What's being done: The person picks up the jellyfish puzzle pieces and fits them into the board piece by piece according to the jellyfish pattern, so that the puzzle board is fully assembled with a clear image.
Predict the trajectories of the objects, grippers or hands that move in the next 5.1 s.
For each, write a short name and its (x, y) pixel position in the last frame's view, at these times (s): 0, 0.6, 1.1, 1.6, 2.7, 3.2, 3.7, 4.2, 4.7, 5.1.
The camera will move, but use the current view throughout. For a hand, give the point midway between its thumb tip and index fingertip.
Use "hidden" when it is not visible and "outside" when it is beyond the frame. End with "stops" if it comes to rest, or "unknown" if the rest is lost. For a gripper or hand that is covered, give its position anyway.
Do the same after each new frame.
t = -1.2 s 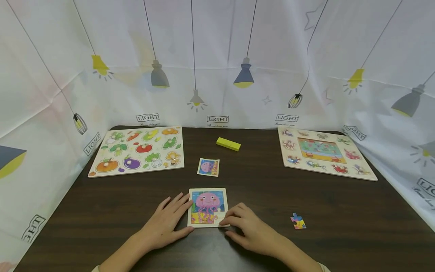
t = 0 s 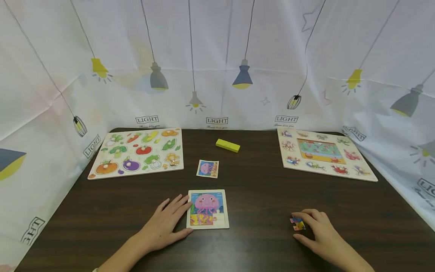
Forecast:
blue and yellow jigsaw piece: (298, 223) (297, 224) (295, 223) (290, 223) (260, 216) (240, 214) (226, 214) (218, 216) stops
right hand: (297, 222) (298, 220) (297, 220) (292, 220) (261, 210) (244, 209) (231, 208) (224, 212) stops

